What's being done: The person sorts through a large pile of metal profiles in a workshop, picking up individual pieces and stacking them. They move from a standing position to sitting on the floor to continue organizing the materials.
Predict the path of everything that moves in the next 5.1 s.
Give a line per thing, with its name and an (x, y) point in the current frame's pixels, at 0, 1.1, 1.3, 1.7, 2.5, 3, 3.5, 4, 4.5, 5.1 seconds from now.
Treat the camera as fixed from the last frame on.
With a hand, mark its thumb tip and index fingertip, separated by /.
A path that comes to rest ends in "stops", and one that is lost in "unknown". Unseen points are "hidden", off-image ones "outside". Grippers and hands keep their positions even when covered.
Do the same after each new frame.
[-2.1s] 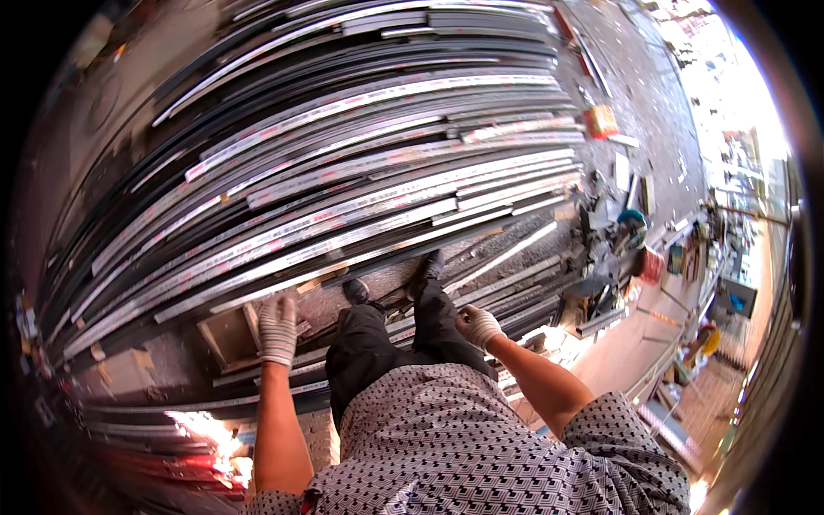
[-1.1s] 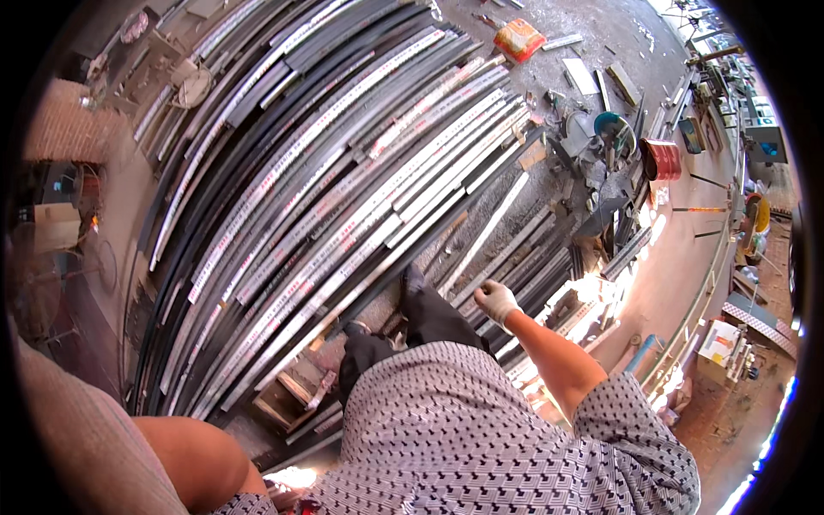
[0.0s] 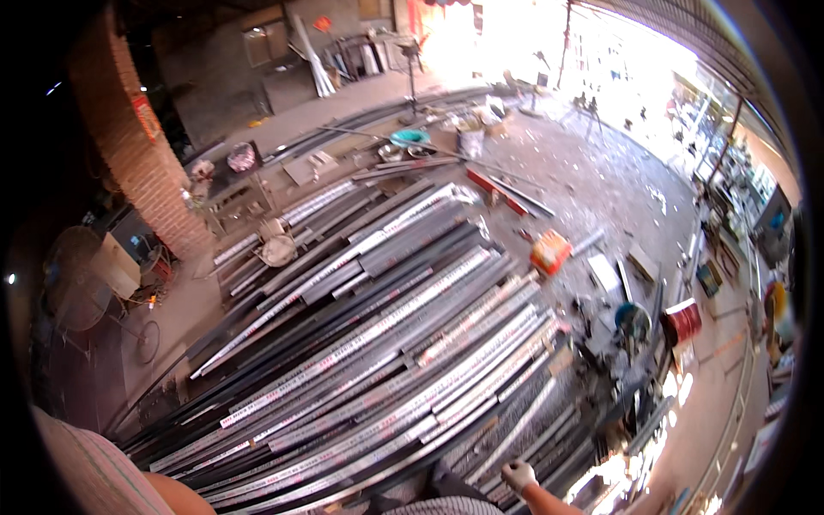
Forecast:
left hand: (236, 461)/(205, 395) (568, 439)/(550, 388) (465, 391)/(462, 392) (397, 454)/(393, 460) (476, 368)/(470, 375) (527, 333)/(523, 340) (586, 295)/(581, 303) (550, 326)/(552, 330) (550, 215)/(551, 222) (543, 270)/(547, 272)
right hand: (501, 467)/(501, 472) (527, 492)/(522, 496) (533, 499)/(528, 502) (548, 514)/outside (613, 427)/(607, 431) (600, 452)/(596, 456) (669, 355)/(667, 359) (644, 352)/(642, 357) (635, 242)/(634, 247) (599, 202)/(599, 207)

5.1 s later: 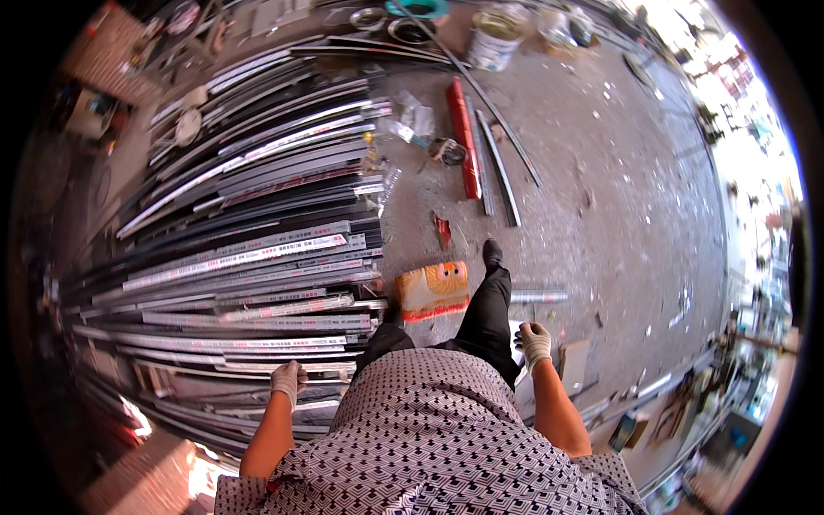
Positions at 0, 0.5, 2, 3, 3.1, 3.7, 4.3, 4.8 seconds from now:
narrow white-film metal profile: hidden hidden (355, 303) (355, 303) (355, 303) (355, 303) (336, 308) (322, 291)
left hand: (295, 360)/(299, 366) (422, 340)/(416, 346) (436, 288)/(420, 289) (447, 263)/(445, 270) (430, 263)/(430, 272) (378, 314)/(375, 301) (355, 313)/(353, 307) (334, 293)/(333, 287)
right hand: (521, 322)/(518, 324) (508, 236)/(510, 238) (454, 289)/(456, 289) (439, 254)/(441, 246) (431, 257)/(434, 249) (417, 256)/(418, 251) (396, 242)/(401, 242) (394, 243)/(398, 243)

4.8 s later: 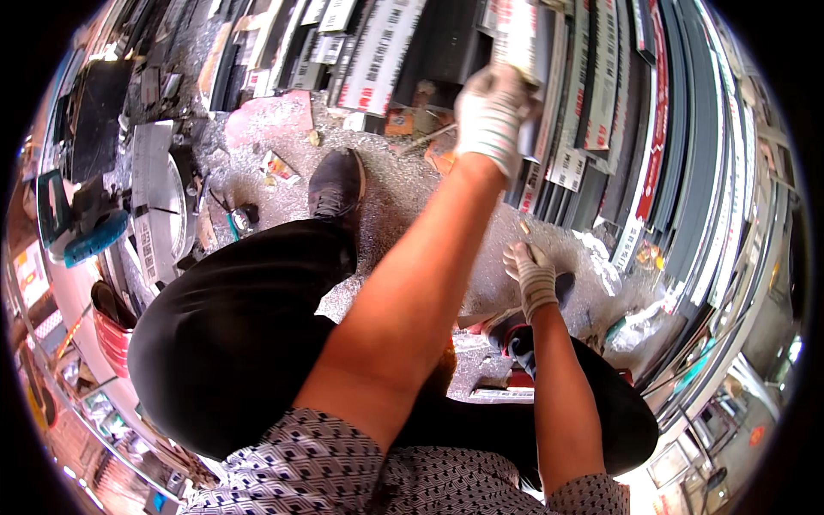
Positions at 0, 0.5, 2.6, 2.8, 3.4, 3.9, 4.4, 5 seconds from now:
narrow white-film metal profile: (518, 36) (532, 28) (582, 59) (582, 59) (582, 59) hidden hidden hidden
bunch of silver-grey metal profiles: hidden hidden (530, 81) (524, 93) (519, 105) (518, 109) (510, 88) (510, 81)
bunch of black profiles with white labels: (574, 116) (574, 116) (574, 116) (574, 116) (566, 153) (597, 162) (607, 164) (598, 159)
left hand: (509, 61)/(518, 67) (531, 80)/(533, 83) (539, 171)/(509, 164) (527, 155)/(501, 163) (507, 151)/(496, 155) (508, 151)/(494, 153) (502, 149)/(486, 150) (498, 147)/(487, 151)
right hand: (516, 241)/(509, 246) (524, 231)/(518, 232) (561, 168)/(541, 172) (546, 201)/(531, 207) (576, 211)/(553, 197) (596, 230)/(582, 222) (596, 229)/(588, 224) (592, 227)/(579, 219)

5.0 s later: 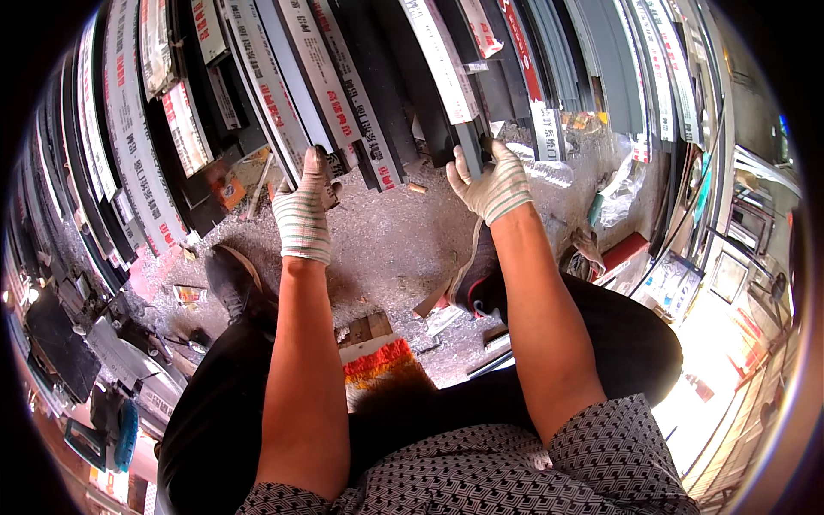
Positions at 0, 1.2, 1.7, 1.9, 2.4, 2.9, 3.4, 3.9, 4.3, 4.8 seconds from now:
bunch of silver-grey metal profiles: (270, 80) (253, 14) (273, 39) (236, 40) (236, 40) (236, 40) hidden hidden hidden hidden
bunch of black profiles with white labels: (440, 67) outside outside outside outside hidden hidden hidden hidden hidden
bunch of grey profiles with wide printed film: (131, 142) (131, 142) (131, 142) (131, 142) (131, 142) (116, 144) (96, 134) (97, 134) (95, 147) (102, 132)
left hand: (313, 150)/(315, 156) (301, 156)/(307, 162) (342, 145)/(333, 162) (318, 170)/(287, 172) (205, 256)/(215, 250) (175, 217)/(189, 204) (172, 217)/(201, 206) (190, 212)/(220, 207) (181, 221)/(217, 214) (182, 214)/(184, 208)
right hand: (492, 138)/(471, 139) (528, 148)/(517, 155) (496, 149)/(502, 145) (454, 106)/(464, 86) (198, 188)/(225, 180) (183, 159)/(203, 155) (197, 112)/(204, 135) (197, 122)/(217, 122) (190, 132)/(211, 129) (172, 139)/(179, 134)

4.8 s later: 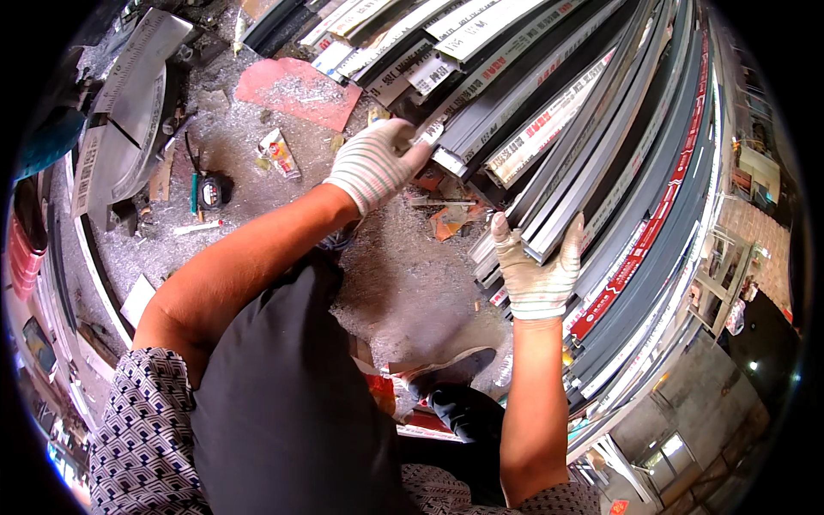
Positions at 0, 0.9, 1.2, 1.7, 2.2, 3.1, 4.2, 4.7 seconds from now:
bunch of grey profiles with wide printed film: (599, 148) (604, 152) (626, 161) (621, 162) (624, 180) (637, 180) stops
bunch of flat dark grey profiles: (515, 103) (512, 96) (543, 120) (546, 126) (555, 111) (568, 105) (553, 150) (550, 159)
long metal profile with white printed face: hidden hidden hidden hidden (580, 126) (613, 110) (526, 106) (526, 106)
left hand: (431, 152)/(417, 140) (428, 172)/(409, 149) (491, 216)/(470, 179) (500, 232)/(491, 192) (510, 245)/(507, 181) (529, 262)/(510, 189) (392, 101)/(400, 107) (370, 74)/(382, 85)
right hand: (582, 218)/(559, 190) (598, 229)/(565, 197) (623, 248)/(599, 211) (615, 246)/(583, 204) (598, 268)/(568, 250) (537, 232)/(515, 200) (528, 230)/(503, 202) (530, 231)/(502, 203)

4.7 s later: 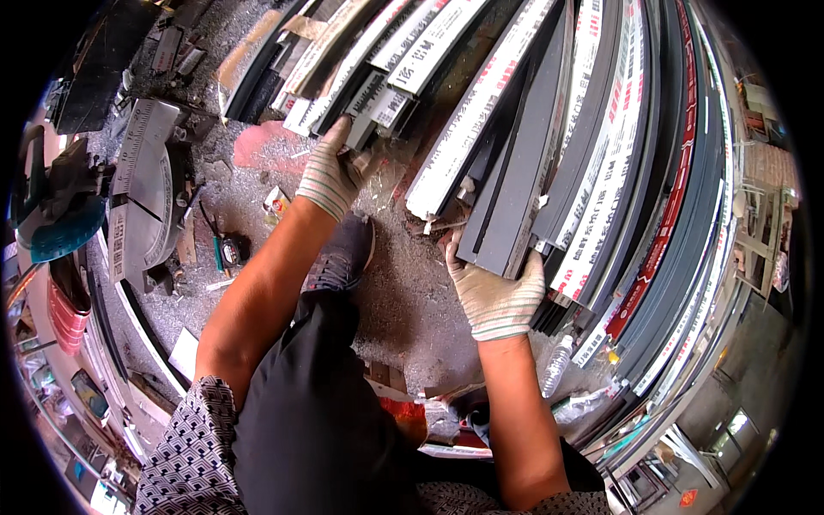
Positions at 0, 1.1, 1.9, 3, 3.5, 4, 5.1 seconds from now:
bunch of flat dark grey profiles: (521, 161) (517, 170) (519, 168) (518, 164) (504, 148) (466, 111) hidden
black metal profile with printed label: (367, 98) (366, 112) (360, 109) (361, 105) (364, 110) (370, 111) (423, 162)
left hand: (343, 120)/(360, 127) (378, 150)/(381, 148) (373, 133)/(380, 142) (376, 134)/(358, 124) (375, 146)/(355, 128) (380, 151)/(363, 135) (413, 164)/(396, 142)
right hand: (530, 239)/(495, 216) (530, 236)/(493, 212) (531, 238)/(491, 212) (532, 236)/(491, 209) (508, 227)/(475, 210) (425, 261)/(421, 257) (391, 102)/(405, 83)

